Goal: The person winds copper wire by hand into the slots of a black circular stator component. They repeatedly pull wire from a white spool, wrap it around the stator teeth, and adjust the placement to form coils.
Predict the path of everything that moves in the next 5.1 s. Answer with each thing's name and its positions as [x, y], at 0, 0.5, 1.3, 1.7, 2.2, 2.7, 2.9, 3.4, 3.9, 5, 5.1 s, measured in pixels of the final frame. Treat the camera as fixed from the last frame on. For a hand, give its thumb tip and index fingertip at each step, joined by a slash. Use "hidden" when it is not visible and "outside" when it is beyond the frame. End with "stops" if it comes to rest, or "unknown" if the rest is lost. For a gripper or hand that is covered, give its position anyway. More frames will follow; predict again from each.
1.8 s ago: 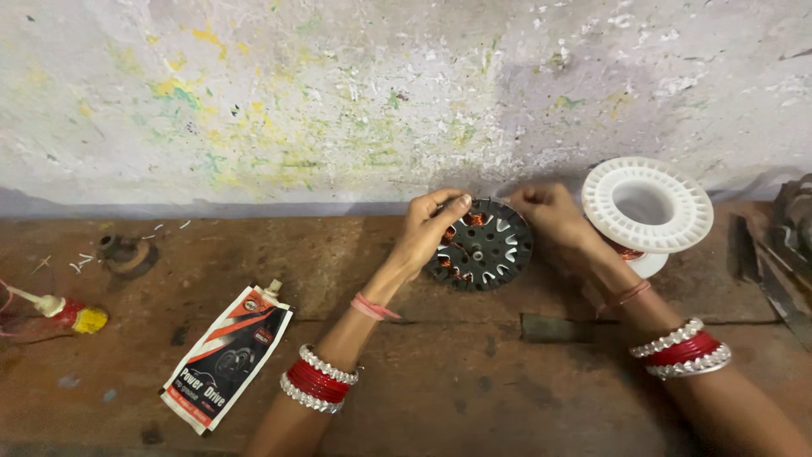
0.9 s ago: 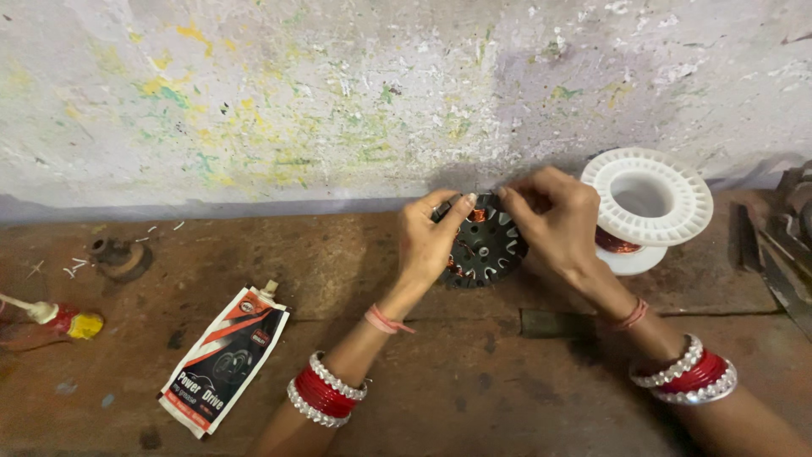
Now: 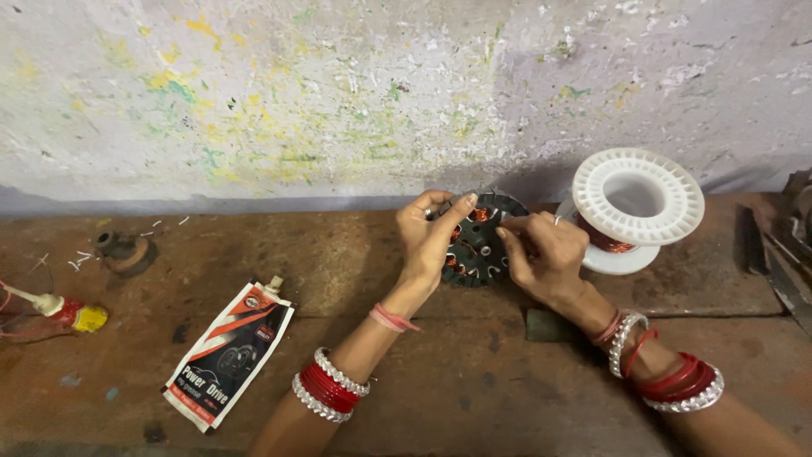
white spool of copper wire: [631, 211] [631, 211] [631, 211] [631, 211] [631, 211] [631, 211] [631, 211] [631, 211] [635, 217] [724, 207] [724, 207]
left hand: [470, 199]/[464, 203] [477, 201]/[471, 201] [484, 212]/[468, 198] [483, 212]/[466, 195] [487, 212]/[471, 193] [484, 216]/[484, 194] [491, 232]/[497, 213] [495, 233]/[492, 222] stops
right hand: [503, 226]/[511, 227] [512, 226]/[518, 226] [488, 234]/[502, 242] [500, 231]/[497, 232] [499, 234]/[492, 239] [495, 240]/[493, 242] [498, 238]/[498, 240] [518, 217]/[520, 219] [577, 206]/[611, 149] [512, 238]/[520, 225] [511, 238]/[519, 226]

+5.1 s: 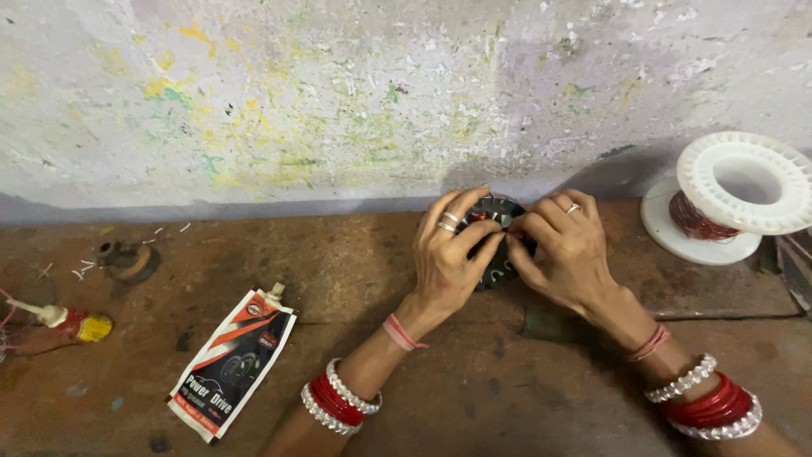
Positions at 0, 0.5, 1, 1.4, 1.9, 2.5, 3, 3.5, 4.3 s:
left hand: [499, 234]/[494, 225] [497, 237]/[492, 225] [495, 232]/[489, 222] [495, 226]/[486, 220] [479, 219]/[468, 225] [481, 219]/[469, 225] [476, 224]/[458, 195] [486, 223]/[472, 190] [483, 220]/[468, 187]
right hand: [512, 238]/[520, 226] [516, 241]/[527, 239] [565, 236]/[563, 230] [543, 197]/[544, 196] [471, 179]/[473, 172] [467, 179]/[470, 178] [468, 184]/[469, 184] [469, 186]/[471, 193] [476, 190]/[470, 194]

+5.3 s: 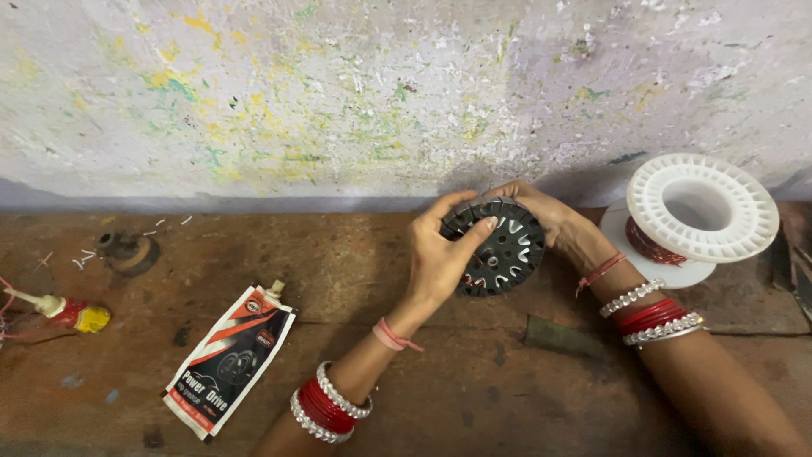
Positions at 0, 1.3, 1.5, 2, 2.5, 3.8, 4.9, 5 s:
left hand: [490, 222]/[478, 197] [494, 220]/[484, 212] [494, 221]/[485, 211] [493, 221]/[482, 213] [494, 218]/[482, 209] [467, 201]/[485, 216] [463, 202]/[478, 192] [464, 202]/[479, 192]
right hand: [489, 210]/[475, 211] [491, 204]/[491, 209] [492, 210]/[494, 210] [492, 211]/[494, 212] [492, 211]/[491, 219] [507, 212]/[506, 211] [531, 193]/[525, 188] [529, 196]/[521, 191]

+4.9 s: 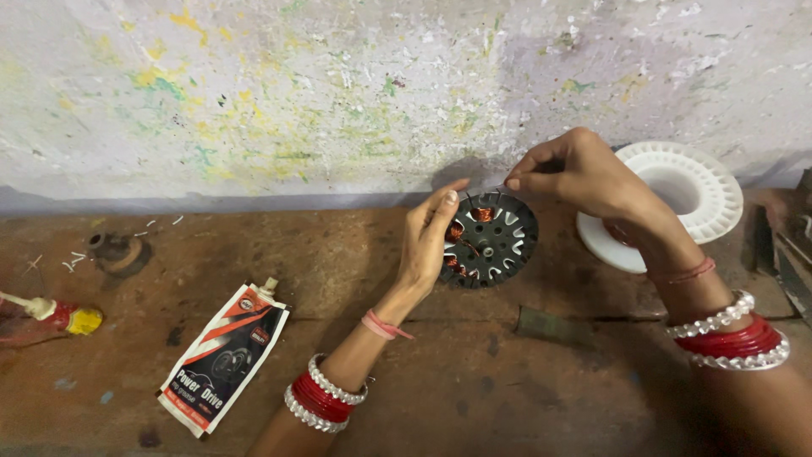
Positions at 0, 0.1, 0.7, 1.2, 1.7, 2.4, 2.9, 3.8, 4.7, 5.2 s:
left hand: [453, 195]/[468, 186] [454, 196]/[469, 186] [456, 198]/[468, 199] [457, 200]/[467, 201] [476, 216]/[478, 216] [484, 223]/[478, 202] [481, 218]/[472, 196] [486, 232]/[486, 221] [477, 220]/[467, 225] [478, 222]/[457, 180]
right hand: [518, 186]/[513, 181] [516, 188]/[510, 184] [521, 211]/[511, 201] [528, 221]/[519, 213] [525, 229]/[516, 220] [520, 225]/[501, 216] [518, 225]/[499, 224] [520, 243]/[499, 226] [464, 174]/[465, 165] [474, 176]/[470, 168]

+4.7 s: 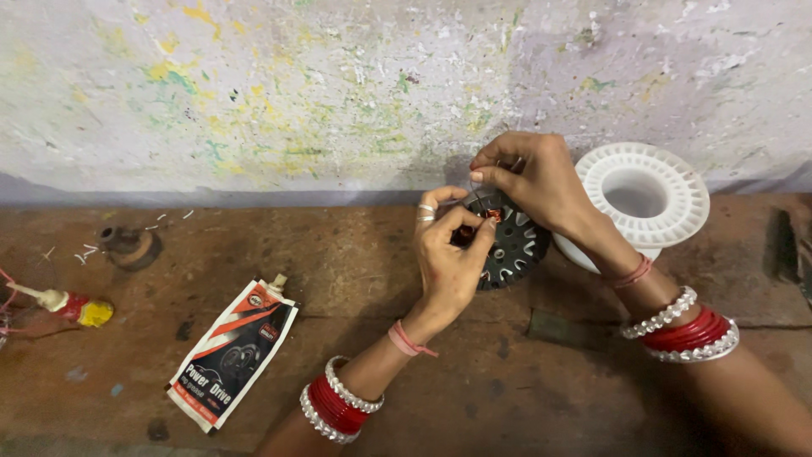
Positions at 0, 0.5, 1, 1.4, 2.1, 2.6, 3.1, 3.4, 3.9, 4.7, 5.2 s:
white spool of copper wire: [636, 207] [636, 207] [636, 207] [636, 207] [636, 207] [632, 210] [682, 185] [701, 199] stops
left hand: [491, 222]/[481, 227] [492, 224]/[472, 180] [494, 226]/[480, 185] [496, 226]/[485, 189] [496, 214]/[491, 201] [495, 214]/[492, 207] [495, 216]/[492, 204] [497, 215]/[495, 209] [496, 216]/[494, 205] stops
right hand: [479, 174]/[479, 165] [489, 175]/[484, 167] [497, 176]/[489, 170] [496, 176]/[488, 173] [496, 175]/[488, 176] [562, 167]/[621, 145] [653, 229]/[663, 139] [559, 145]/[552, 133] [520, 190]/[514, 197] [508, 196]/[506, 192] [511, 184]/[512, 183]

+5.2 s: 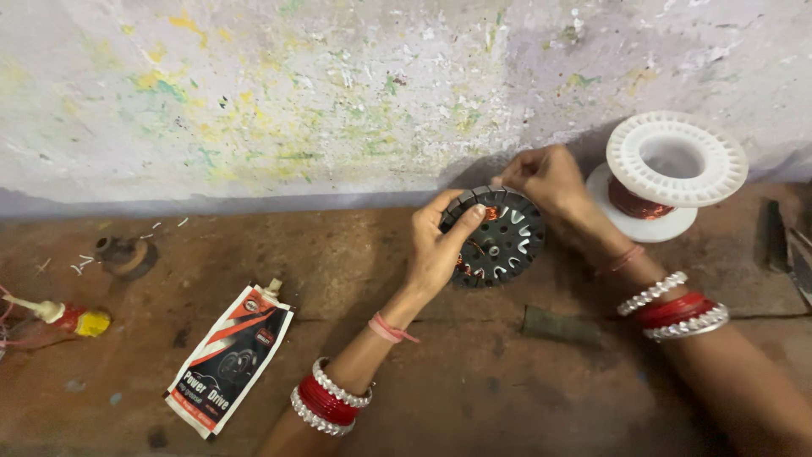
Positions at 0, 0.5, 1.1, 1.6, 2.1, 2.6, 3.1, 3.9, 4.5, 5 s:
white spool of copper wire: [666, 175] [666, 175] [666, 175] [666, 175] [666, 175] [666, 175] [666, 175] [666, 175] [666, 175] [681, 198]
left hand: [481, 208]/[481, 199] [473, 205]/[476, 184] [460, 197]/[477, 192] [463, 201]/[475, 194] [463, 200]/[472, 198] [486, 222]/[484, 205] [488, 220]/[478, 213] [483, 217]/[490, 204] [502, 237]/[492, 227] [495, 228]/[488, 220]
right hand: [501, 184]/[502, 183] [525, 171]/[527, 175] [545, 203]/[525, 194] [542, 222]/[522, 214] [549, 238]/[520, 233] [545, 235]/[532, 233] [543, 237]/[525, 246] [527, 243]/[509, 246] [569, 154]/[584, 139] [644, 210]/[656, 118]

